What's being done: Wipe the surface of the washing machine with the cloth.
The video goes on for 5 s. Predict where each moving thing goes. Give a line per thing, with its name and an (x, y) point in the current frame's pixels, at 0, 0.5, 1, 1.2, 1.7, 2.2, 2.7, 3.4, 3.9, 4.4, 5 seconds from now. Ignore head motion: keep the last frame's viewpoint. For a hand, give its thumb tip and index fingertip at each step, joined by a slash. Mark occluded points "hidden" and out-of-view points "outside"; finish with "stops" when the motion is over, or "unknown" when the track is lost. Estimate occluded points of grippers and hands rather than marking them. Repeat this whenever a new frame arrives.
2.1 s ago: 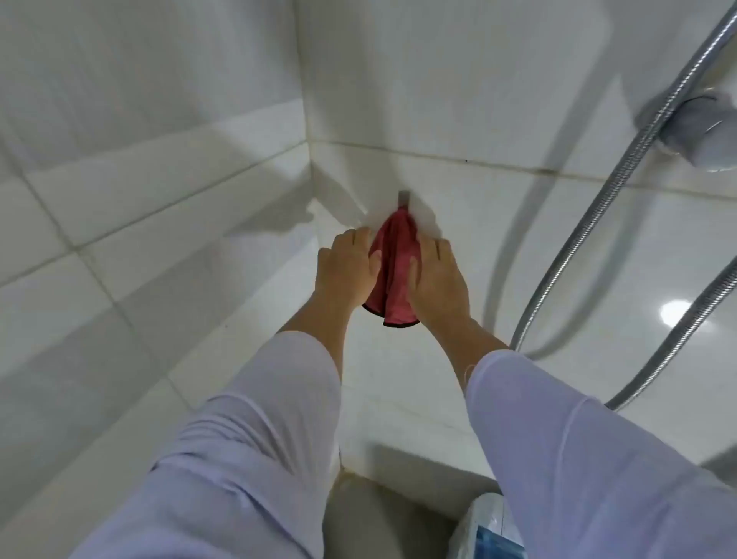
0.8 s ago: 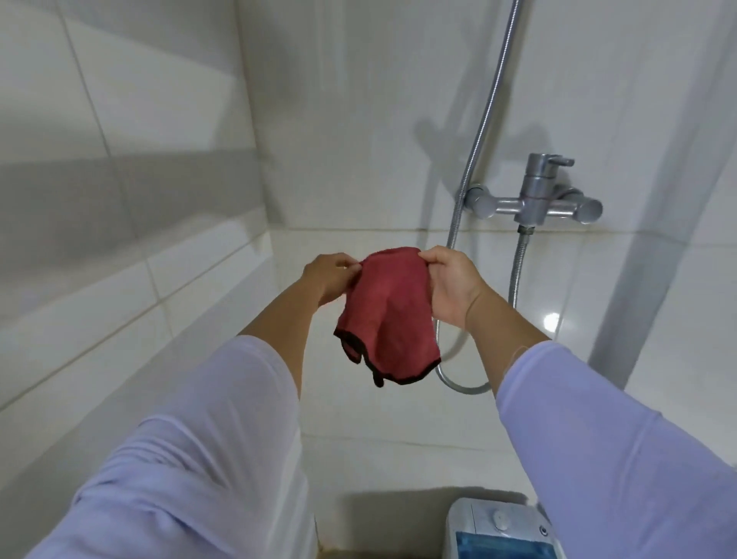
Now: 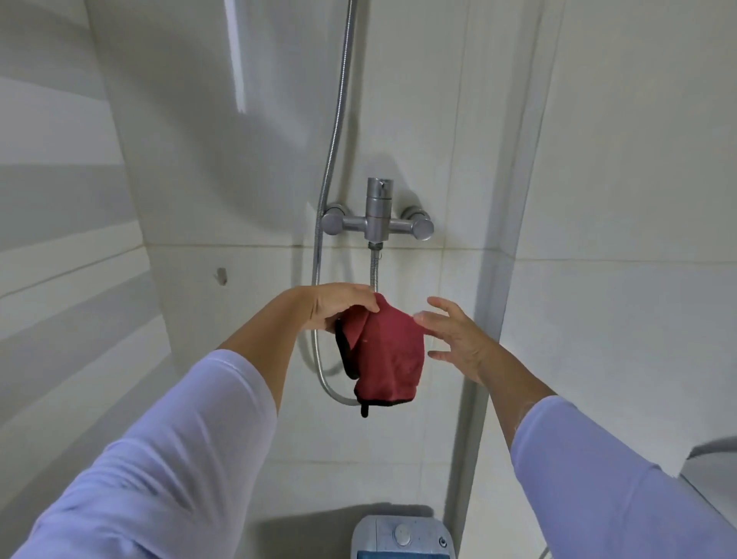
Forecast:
red cloth with black trim: (383, 349) (422, 422) (424, 484) (425, 509) (428, 552) outside (465, 549) (471, 538) (454, 529) (438, 523) (434, 525)
left hand: (377, 308)/(381, 312) (408, 390)/(409, 395) (411, 451)/(413, 461) (424, 488)/(422, 489) (414, 551)/(417, 516) (412, 545)/(425, 552) (423, 528)/(442, 535) (428, 534)/(433, 522) (401, 547)/(395, 523) stops
right hand: (411, 320)/(417, 304) (436, 403)/(428, 387) (434, 473)/(428, 457) (434, 485)/(426, 481) outside/(427, 530) outside (488, 544)/(475, 537) (467, 536)/(467, 527) (455, 539)/(452, 523) (439, 530)/(436, 535) (435, 536)/(433, 529)

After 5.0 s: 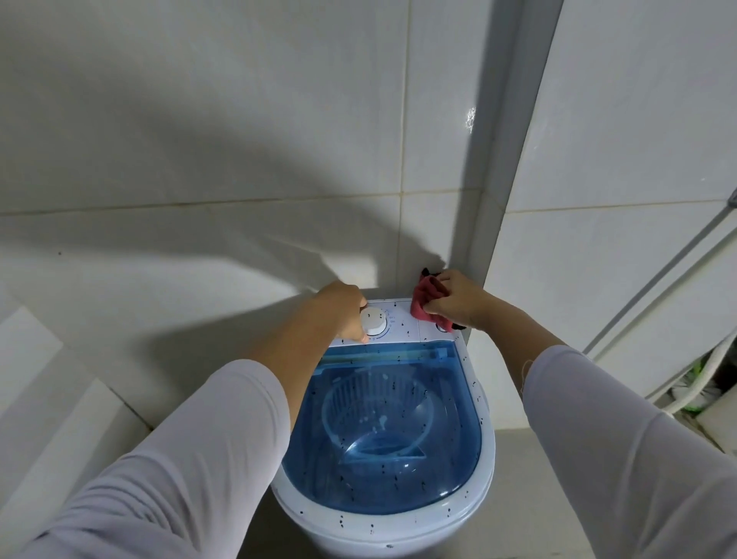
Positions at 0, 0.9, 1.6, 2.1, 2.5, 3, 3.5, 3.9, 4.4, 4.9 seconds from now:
red cloth with black trim: (428, 299) (430, 317) (448, 338) (466, 352) (476, 369) (511, 374) (474, 379) (479, 400) (487, 460) (469, 505)
left hand: (367, 339)/(360, 314) (368, 338)/(359, 307) (363, 338)/(358, 315) (362, 337)/(358, 318) (362, 337)/(360, 317) (362, 337)/(347, 299) (366, 394)/(356, 330) (366, 396)/(352, 335) stops
right hand: (431, 314)/(427, 306) (448, 335)/(417, 305) (458, 359)/(435, 330) (473, 365)/(450, 344) (495, 383)/(457, 368) (529, 378)/(490, 368) (469, 396)/(459, 397) (483, 418)/(463, 413) (499, 479)/(467, 462) (485, 540)/(446, 516)

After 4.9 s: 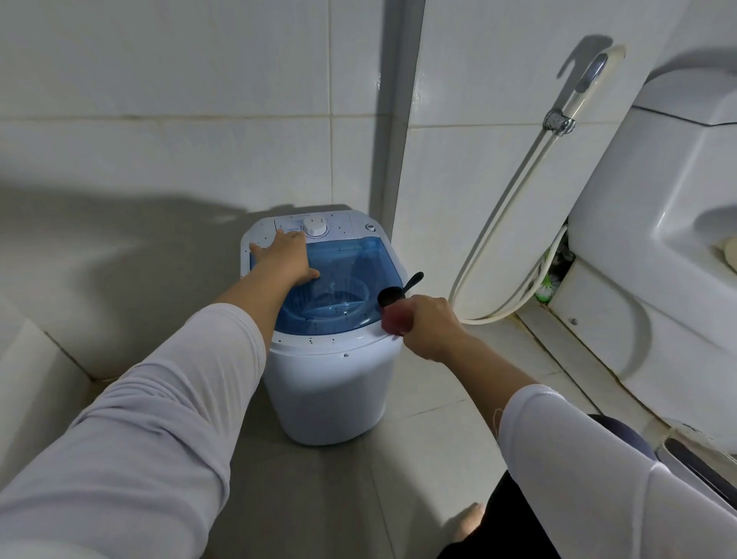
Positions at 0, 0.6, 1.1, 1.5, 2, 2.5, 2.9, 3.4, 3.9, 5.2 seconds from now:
red cloth with black trim: (396, 312) (366, 333) (339, 343) (312, 350) (368, 301) (360, 220) (291, 268) (281, 326) (277, 323) (240, 284)
left hand: (319, 274)/(301, 237) (317, 275)/(300, 234) (317, 274)/(299, 225) (318, 273)/(294, 229) (302, 260)/(265, 225) (317, 323)/(230, 301) (329, 336)/(224, 343) (328, 335)/(256, 330) (327, 338)/(248, 329) (250, 305)/(166, 293)
right hand: (407, 329)/(382, 324) (381, 351)/(350, 334) (354, 359)/(324, 341) (329, 365)/(297, 347) (374, 312)/(340, 307) (359, 230)/(338, 218) (313, 272)/(270, 280) (296, 308)/(267, 343) (285, 312)/(263, 336) (263, 274)/(241, 291)

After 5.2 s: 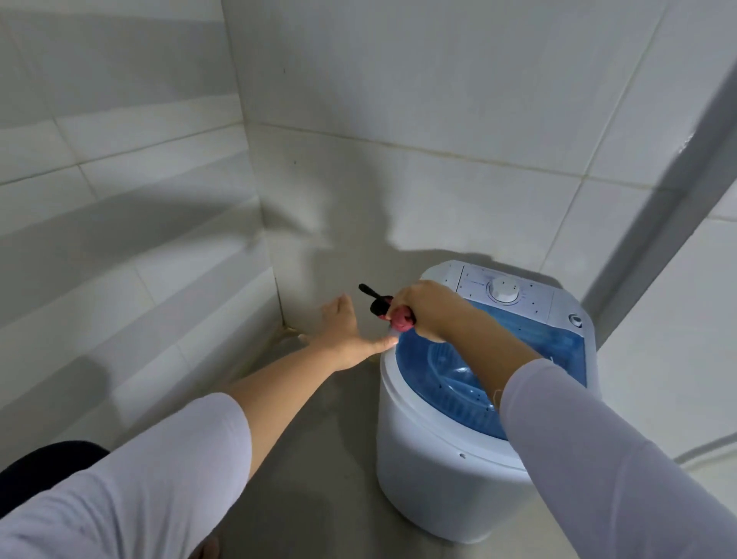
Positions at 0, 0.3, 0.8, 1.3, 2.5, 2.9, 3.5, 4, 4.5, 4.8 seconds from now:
red cloth with black trim: (397, 315) (403, 311) (418, 287) (428, 272) (450, 249) (473, 231) (508, 227) (483, 252) (469, 263) (464, 274)
left hand: (396, 339)/(341, 292) (398, 343)/(347, 283) (397, 345)/(361, 279) (398, 346)/(367, 279) (396, 348)/(372, 279) (396, 346)/(375, 275) (409, 312)/(397, 248) (431, 293)/(432, 255) stops
right hand: (422, 315)/(396, 321) (419, 316)/(396, 312) (443, 296)/(412, 296) (452, 281)/(423, 290) (458, 254)/(448, 252) (487, 245)/(467, 227) (532, 241)/(494, 217) (479, 255)/(475, 252) (490, 274)/(467, 278) (483, 281)/(453, 272)

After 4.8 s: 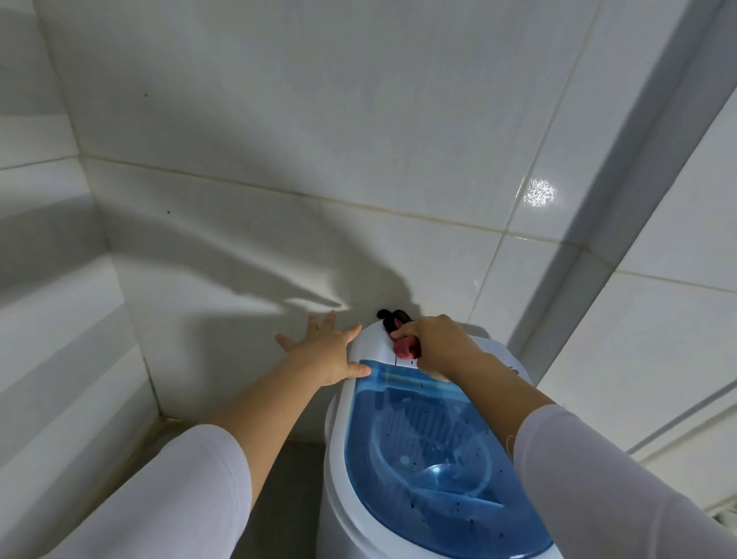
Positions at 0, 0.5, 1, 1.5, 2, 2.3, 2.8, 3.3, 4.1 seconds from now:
red cloth with black trim: (404, 340) (415, 363) (441, 308) (449, 327) (465, 338) (472, 350) (484, 374) (502, 333) (445, 345)
right hand: (427, 347)/(390, 338) (437, 370)/(404, 373) (441, 317)/(423, 307) (456, 332)/(440, 328) (483, 346)/(456, 349) (490, 362)/(464, 367) (493, 388)/(469, 384) (493, 334)/(477, 326) (468, 350)/(436, 349)

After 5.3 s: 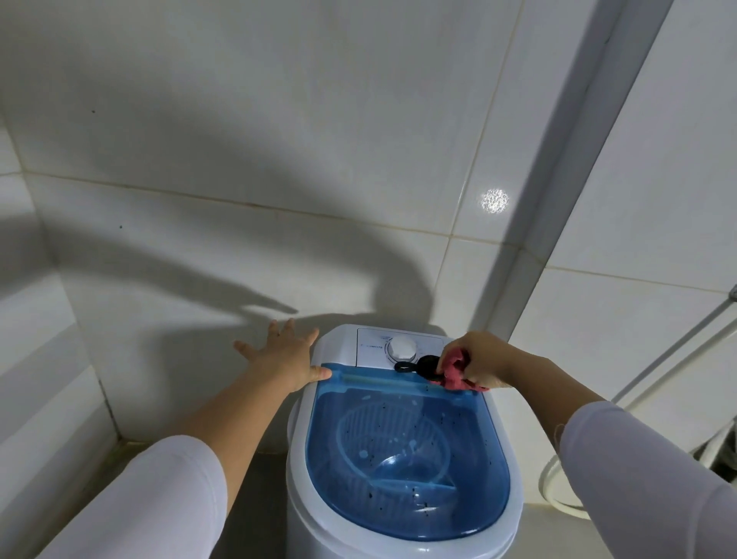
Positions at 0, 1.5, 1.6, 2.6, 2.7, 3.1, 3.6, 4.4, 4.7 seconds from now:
red cloth with black trim: (453, 370) (341, 372) (341, 368) (318, 380) (318, 380) (330, 378) (368, 380) (440, 386) (467, 388)
left hand: (330, 369)/(315, 322) (326, 432)/(290, 355) (325, 431)/(290, 355) (324, 431)/(284, 359) stops
right hand: (465, 377)/(441, 374) (330, 371)/(343, 350) (330, 360)/(342, 337) (317, 388)/(308, 350) (320, 386)/(309, 351) (335, 386)/(323, 351) (374, 387)/(360, 357) (444, 397)/(430, 369) (472, 398)/(461, 367)

